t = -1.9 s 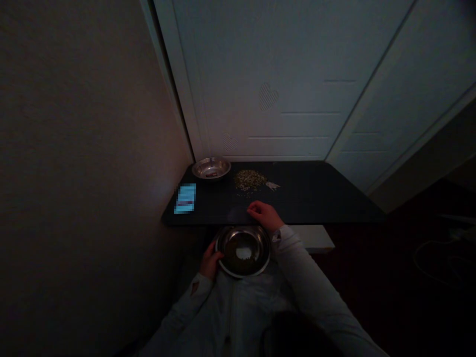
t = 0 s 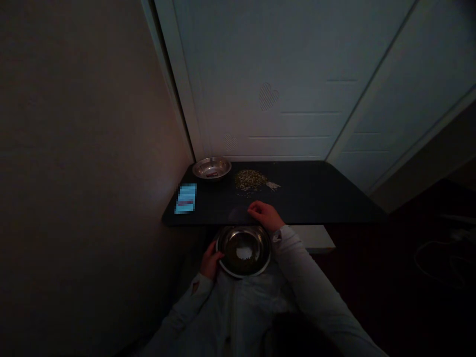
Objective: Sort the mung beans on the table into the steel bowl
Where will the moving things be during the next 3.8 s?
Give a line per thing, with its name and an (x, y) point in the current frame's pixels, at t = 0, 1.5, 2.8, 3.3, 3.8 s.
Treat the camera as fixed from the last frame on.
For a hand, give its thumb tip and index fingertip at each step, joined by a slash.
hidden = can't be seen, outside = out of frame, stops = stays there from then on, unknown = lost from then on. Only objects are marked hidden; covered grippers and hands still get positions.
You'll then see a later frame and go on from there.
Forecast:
translucent plastic scraper: (239, 214) (240, 215) (239, 215) (247, 207) (262, 191)
right hand: (249, 212)/(249, 211) (249, 212)/(249, 211) (249, 212)/(249, 211) (256, 204)/(256, 203) (270, 189)/(270, 190)

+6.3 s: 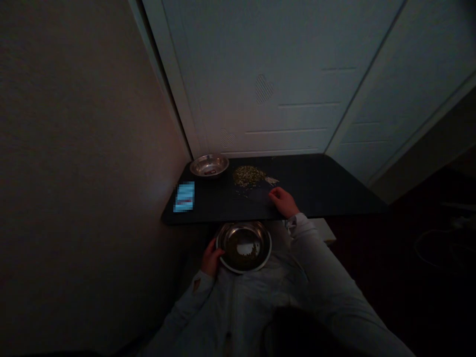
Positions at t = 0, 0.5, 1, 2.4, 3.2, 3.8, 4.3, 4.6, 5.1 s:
translucent plastic scraper: (260, 196) (256, 201) (253, 211) (255, 195) (252, 199) (249, 202) (245, 210) (263, 186) (237, 193)
left hand: (222, 249)/(221, 237) (222, 250)/(222, 237) (222, 250)/(222, 237) (222, 249)/(221, 237) (222, 249)/(222, 237) (222, 249)/(220, 237) (220, 249)/(218, 250) stops
right hand: (270, 195)/(270, 196) (265, 200)/(265, 201) (261, 207)/(261, 207) (264, 196)/(261, 193) (262, 199)/(260, 198) (259, 201)/(256, 200) (254, 208)/(252, 208) (271, 190)/(268, 188) (244, 195)/(241, 193)

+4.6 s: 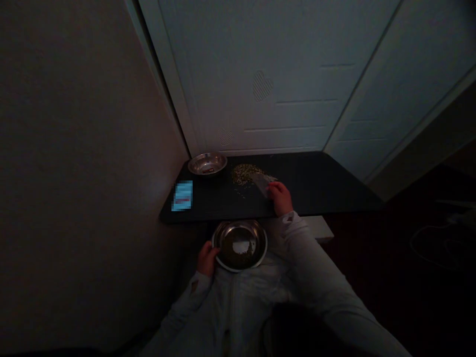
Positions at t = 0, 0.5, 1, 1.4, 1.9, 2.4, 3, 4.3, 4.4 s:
translucent plastic scraper: (262, 184) (236, 192) (249, 186) (251, 188) (251, 190) (245, 195) (239, 207) (238, 194) (243, 193)
right hand: (269, 188)/(267, 186) (242, 193)/(239, 192) (256, 187)/(254, 182) (260, 188)/(256, 183) (261, 188)/(257, 186) (255, 194)/(251, 190) (249, 206)/(245, 201) (244, 196)/(240, 195) (248, 197)/(245, 196)

